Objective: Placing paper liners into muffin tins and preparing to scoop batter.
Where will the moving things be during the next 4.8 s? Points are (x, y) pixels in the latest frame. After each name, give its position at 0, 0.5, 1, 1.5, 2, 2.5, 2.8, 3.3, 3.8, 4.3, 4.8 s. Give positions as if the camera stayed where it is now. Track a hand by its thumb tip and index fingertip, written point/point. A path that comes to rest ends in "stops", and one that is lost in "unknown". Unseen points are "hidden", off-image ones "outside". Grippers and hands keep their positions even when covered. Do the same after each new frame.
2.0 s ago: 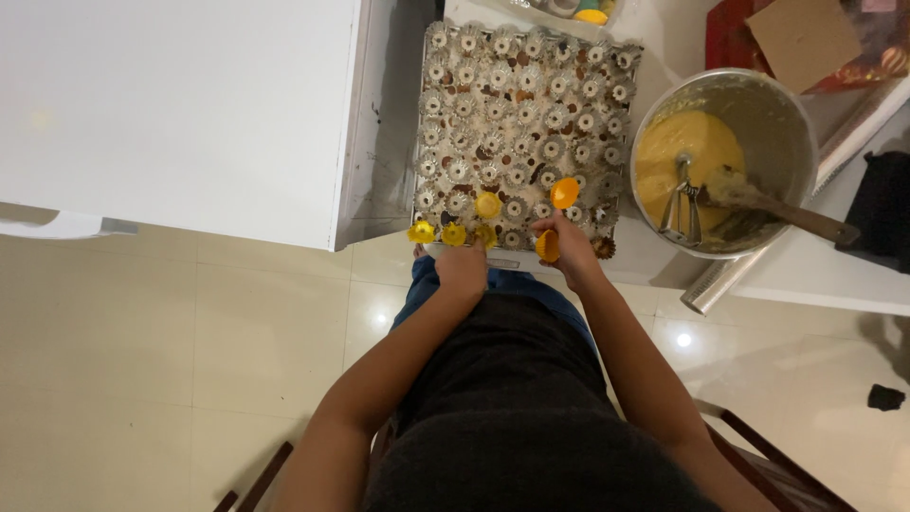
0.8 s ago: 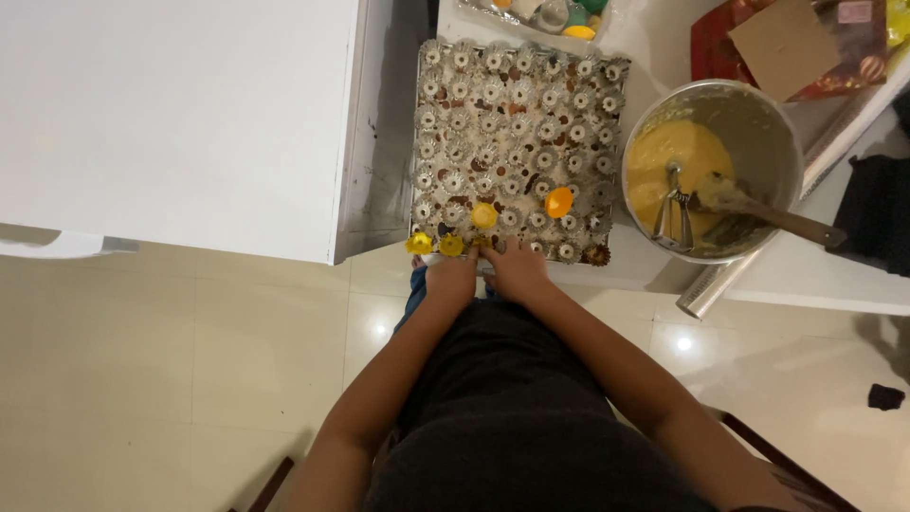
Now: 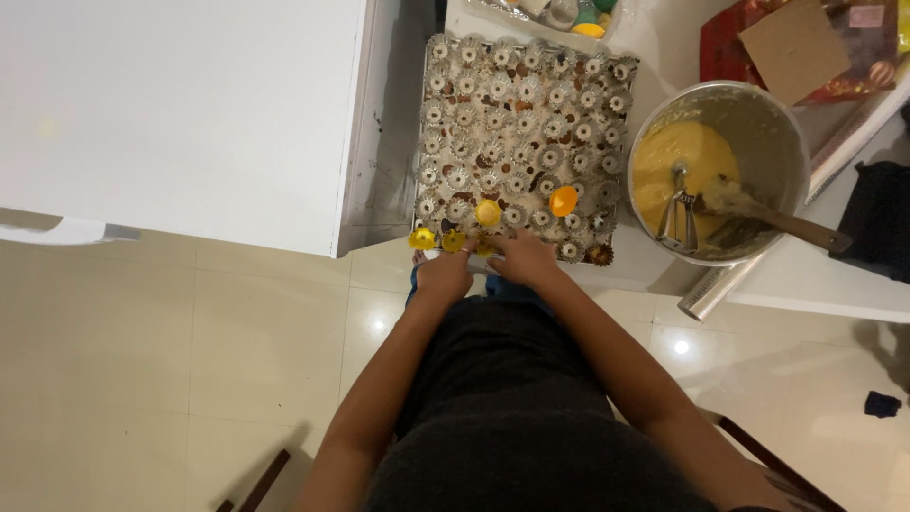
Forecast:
stack of orange paper liners: hidden hidden hidden hidden (528, 218) (532, 224) (527, 227) (564, 237) (576, 250) (571, 241) (567, 237)
yellow paper liner: hidden hidden hidden hidden hidden hidden (503, 222) (510, 253) (517, 245) stops
left hand: (462, 275)/(473, 242) (468, 273)/(474, 239) (468, 274)/(477, 242) (463, 274)/(477, 238) (536, 231)/(520, 203) (521, 226)/(528, 213) (506, 228)/(505, 218) (510, 250)/(502, 238) (516, 237)/(518, 225) (508, 253)/(514, 249) (510, 259)/(508, 261)
right hand: (488, 267)/(486, 242) (487, 257)/(488, 241) (486, 259)/(491, 239) (496, 250)/(497, 242) (527, 220)/(530, 207) (544, 211)/(545, 205) (539, 217)/(546, 210) (571, 228)/(574, 222) (581, 241)/(584, 235) (579, 233)/(581, 228) (575, 228)/(577, 223)

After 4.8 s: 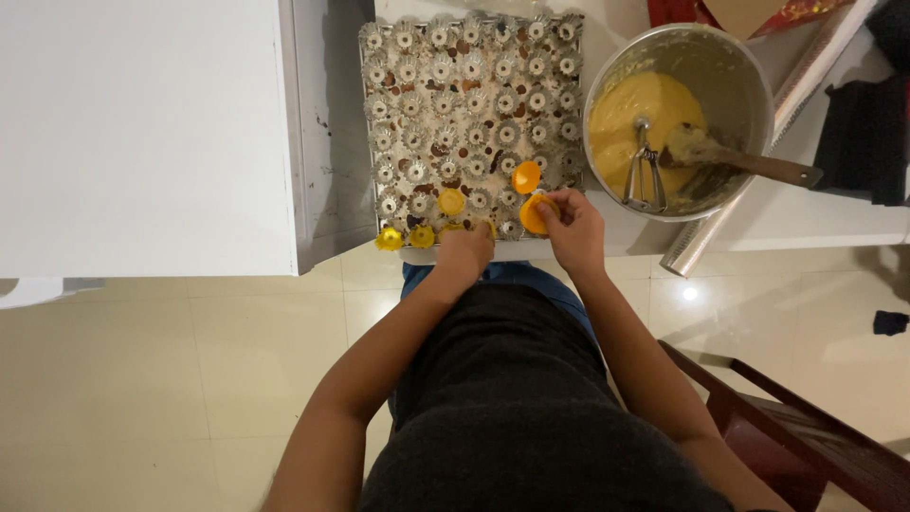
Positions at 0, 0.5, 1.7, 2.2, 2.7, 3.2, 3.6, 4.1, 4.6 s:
stack of orange paper liners: (535, 215) (537, 217) (535, 219) (532, 220) (520, 225) (487, 232) (478, 240) (452, 237) (452, 240)
yellow paper liner: hidden hidden hidden hidden hidden (503, 238) (507, 254) (526, 227) (510, 228)
left hand: (485, 245)/(483, 246) (483, 246)/(481, 248) (496, 238)/(488, 236) (479, 235)/(481, 237) (484, 222)/(486, 210) (489, 232)/(500, 216) (469, 243)/(487, 231) (452, 234)/(461, 225) (448, 236)/(461, 228)
right hand: (541, 205)/(543, 198) (542, 207)/(545, 201) (539, 210)/(543, 204) (536, 210)/(540, 205) (525, 216)/(526, 211) (509, 226)/(511, 222) (501, 246)/(502, 246) (528, 227)/(537, 222) (512, 222)/(523, 218)

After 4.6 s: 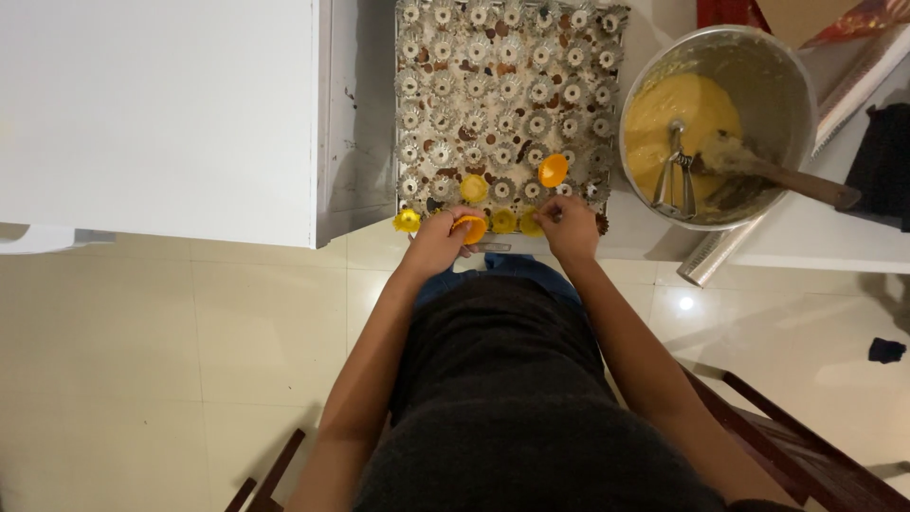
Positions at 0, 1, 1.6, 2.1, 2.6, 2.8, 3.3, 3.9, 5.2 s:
stack of orange paper liners: (471, 229) (473, 230) (474, 231) (473, 235) (472, 236) (471, 235) (468, 244) (451, 259) (443, 250)
left hand: (468, 225)/(481, 217) (471, 226)/(484, 219) (471, 228)/(485, 220) (470, 230)/(484, 222) (471, 230)/(484, 223) (470, 231)/(483, 223) (468, 240)/(483, 233) (450, 256)/(468, 254) (449, 251)/(461, 252)
right hand: (533, 217)/(544, 213) (531, 219)/(547, 208) (532, 222)/(547, 207) (532, 223)/(549, 197) (526, 220)/(547, 199) (525, 220)/(548, 198) (535, 221)/(553, 194) (518, 232)/(535, 218) (503, 234)/(520, 231)

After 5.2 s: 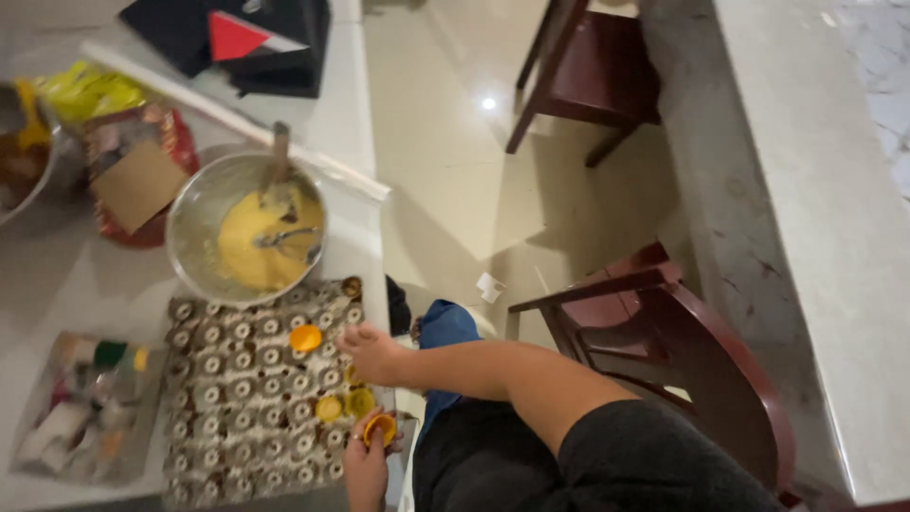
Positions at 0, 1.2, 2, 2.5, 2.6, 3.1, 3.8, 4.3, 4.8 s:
stack of orange paper liners: (380, 430) (391, 423) (398, 421) (400, 418) (399, 416) (383, 409) (360, 388) (352, 388) (340, 392)
yellow paper liner: hidden (347, 371) (348, 369) (344, 356) (343, 354) (339, 341) (337, 344) (340, 340) (330, 351)
left hand: (379, 425)/(382, 409) (389, 419)/(392, 401) (396, 419)/(397, 401) (397, 417)/(397, 399) (396, 417)/(395, 398) (381, 411)/(378, 392) (357, 390)/(351, 374) (349, 389)/(341, 374) (338, 392)/(328, 383)
right hand: (361, 372)/(358, 354) (358, 372)/(360, 364) (347, 370)/(357, 350) (368, 361)/(361, 366) (356, 364)/(357, 348) (327, 337)/(349, 330) (344, 350)/(343, 338) (369, 350)/(343, 338) (340, 359)/(339, 344)

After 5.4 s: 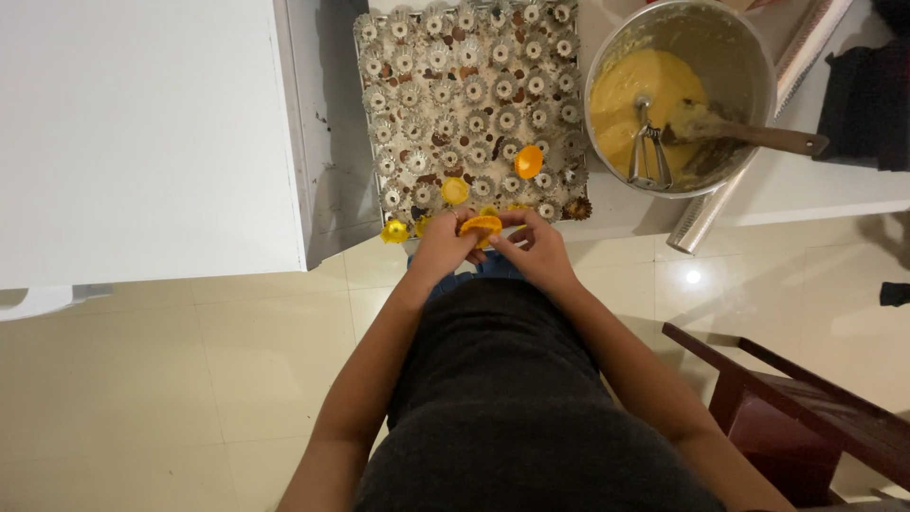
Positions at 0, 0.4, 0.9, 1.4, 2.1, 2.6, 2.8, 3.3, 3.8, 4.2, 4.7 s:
yellow paper liner: hidden hidden (502, 215) (558, 202) (559, 216) (549, 211) stops
left hand: (482, 231)/(485, 224) (475, 227)/(479, 219) (490, 231)/(490, 220) (469, 210)/(474, 205) (467, 216)/(470, 211) (467, 222)/(470, 220) stops
right hand: (494, 241)/(500, 221) (494, 231)/(506, 218) (516, 215)/(513, 208) (547, 206)/(542, 206) (562, 210)/(569, 206) (548, 207)/(561, 195) (549, 207)/(569, 188) (552, 206)/(562, 205) (552, 214)/(564, 196) (553, 212)/(566, 198) (557, 210)/(563, 185)

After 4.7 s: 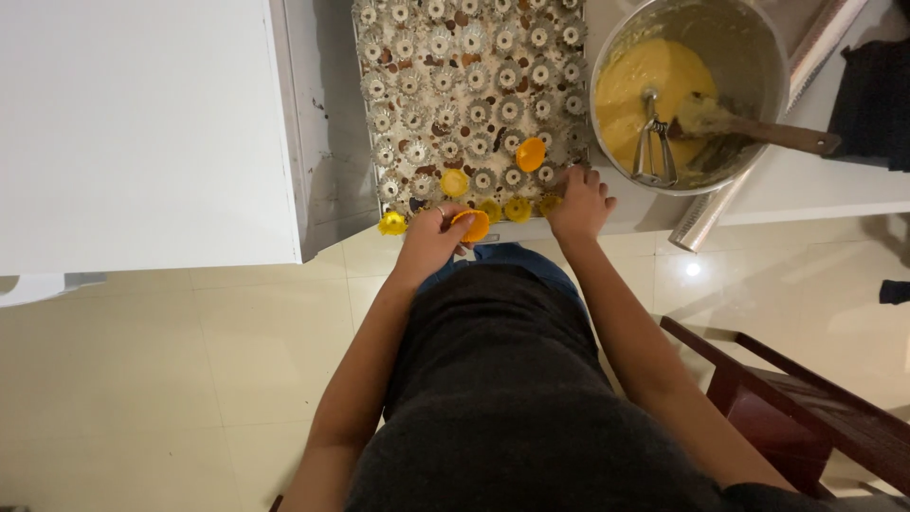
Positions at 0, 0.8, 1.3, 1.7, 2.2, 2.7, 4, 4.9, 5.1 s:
stack of orange paper liners: (471, 225) (491, 227) (496, 232) (491, 239) (489, 239) (488, 238) (487, 229) (487, 215) (487, 199)
yellow paper liner: hidden hidden hidden hidden (499, 230) (521, 230) (526, 212) (515, 199) (513, 178)
left hand: (470, 218)/(475, 217) (483, 228)/(489, 218) (496, 237)/(503, 207) (481, 239)/(493, 217) (482, 239)/(485, 228) (492, 242)/(489, 230) (482, 222)/(483, 214) (478, 226)/(480, 207) (455, 230)/(454, 208)
right hand: (560, 204)/(567, 178) (556, 228)/(567, 217) (504, 238)/(510, 225) (503, 240)/(509, 227) (510, 233)/(509, 221) (529, 230)/(526, 226) (533, 234)/(532, 197) (495, 221)/(496, 200) (496, 193)/(502, 180)

